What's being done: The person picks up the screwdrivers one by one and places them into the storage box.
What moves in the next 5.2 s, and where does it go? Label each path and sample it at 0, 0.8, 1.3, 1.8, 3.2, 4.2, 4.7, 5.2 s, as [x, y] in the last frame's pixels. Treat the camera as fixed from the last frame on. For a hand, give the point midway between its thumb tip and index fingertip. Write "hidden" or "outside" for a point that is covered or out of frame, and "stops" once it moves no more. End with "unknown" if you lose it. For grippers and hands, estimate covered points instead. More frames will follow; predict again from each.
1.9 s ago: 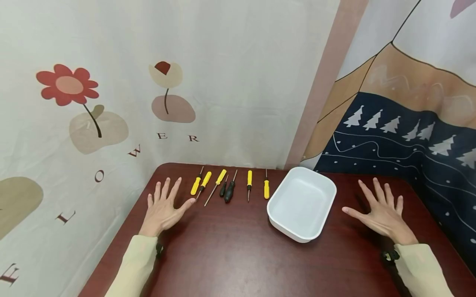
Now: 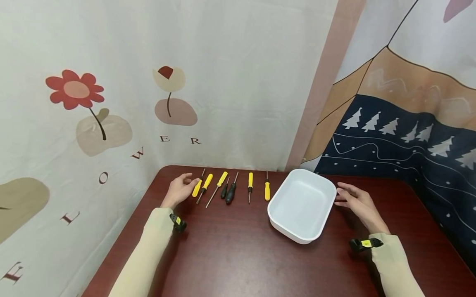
yellow screwdriver with black collar: [198, 186] [199, 185] [199, 184] [198, 184] [201, 182] [211, 181] [217, 181] [223, 183]
left hand: [188, 176] [192, 181] [192, 182] [191, 183] [193, 179] [204, 179] [211, 180] [217, 180]

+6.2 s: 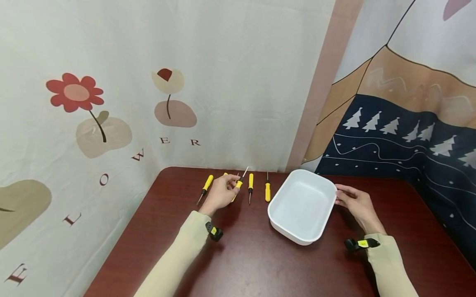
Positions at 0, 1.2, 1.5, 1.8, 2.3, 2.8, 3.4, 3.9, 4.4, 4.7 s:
yellow screwdriver with black collar: [239, 185] [256, 184] [261, 185] [266, 185] [274, 187] [281, 189] [288, 190] [296, 192] [302, 193] [305, 194]
left hand: [233, 184] [251, 184] [256, 184] [259, 185] [268, 187] [276, 189] [282, 191] [290, 192] [296, 195] [299, 196]

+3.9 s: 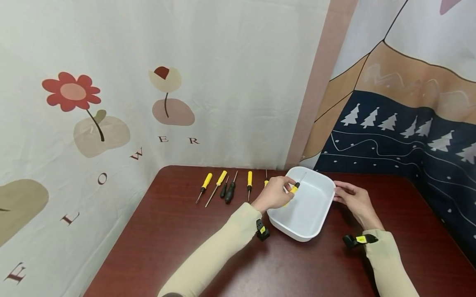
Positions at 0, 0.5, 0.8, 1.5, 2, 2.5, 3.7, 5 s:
yellow screwdriver with black collar: [295, 189] [301, 191] [304, 191] [309, 193] [310, 196] [313, 204] [314, 213] [315, 213]
left hand: [288, 190] [295, 192] [298, 193] [304, 193] [305, 196] [308, 204] [309, 211] [314, 199]

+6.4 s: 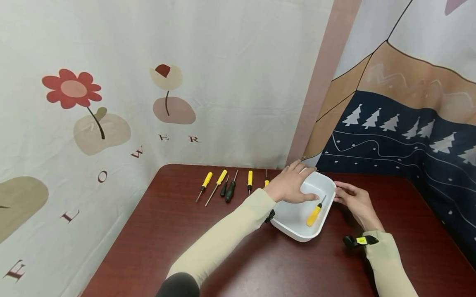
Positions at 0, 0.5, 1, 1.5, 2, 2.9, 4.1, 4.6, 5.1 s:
left hand: [311, 183] [299, 177] [289, 174] [275, 170] [259, 168] [227, 166] [202, 177] stops

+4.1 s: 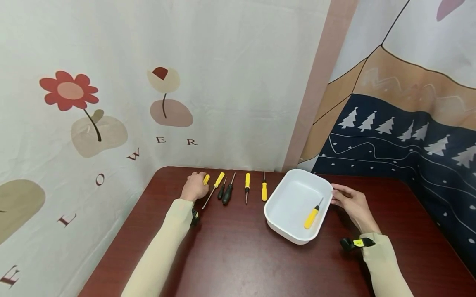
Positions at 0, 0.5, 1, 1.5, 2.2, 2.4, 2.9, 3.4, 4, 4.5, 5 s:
yellow screwdriver with black collar: [205, 183] [204, 183] [203, 183] [204, 182] [209, 182] [211, 181] [217, 182] [222, 182] [230, 182] [237, 183] [245, 182]
left hand: [199, 179] [197, 182] [196, 182] [197, 181] [202, 179] [205, 178] [211, 178] [218, 177] [226, 178] [233, 178] [241, 177]

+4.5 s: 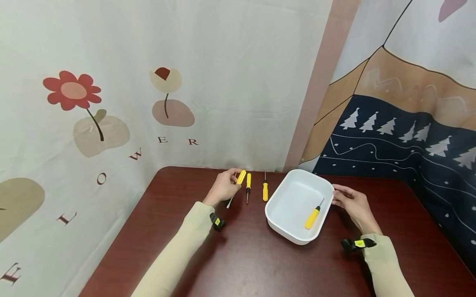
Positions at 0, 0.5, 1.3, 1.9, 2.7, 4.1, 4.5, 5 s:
yellow screwdriver with black collar: [239, 183] [247, 182] [261, 182] [273, 184] [287, 186] [300, 188] [302, 192] [306, 195]
left hand: [235, 178] [243, 177] [258, 176] [271, 178] [285, 183] [297, 187] [300, 190] [303, 193]

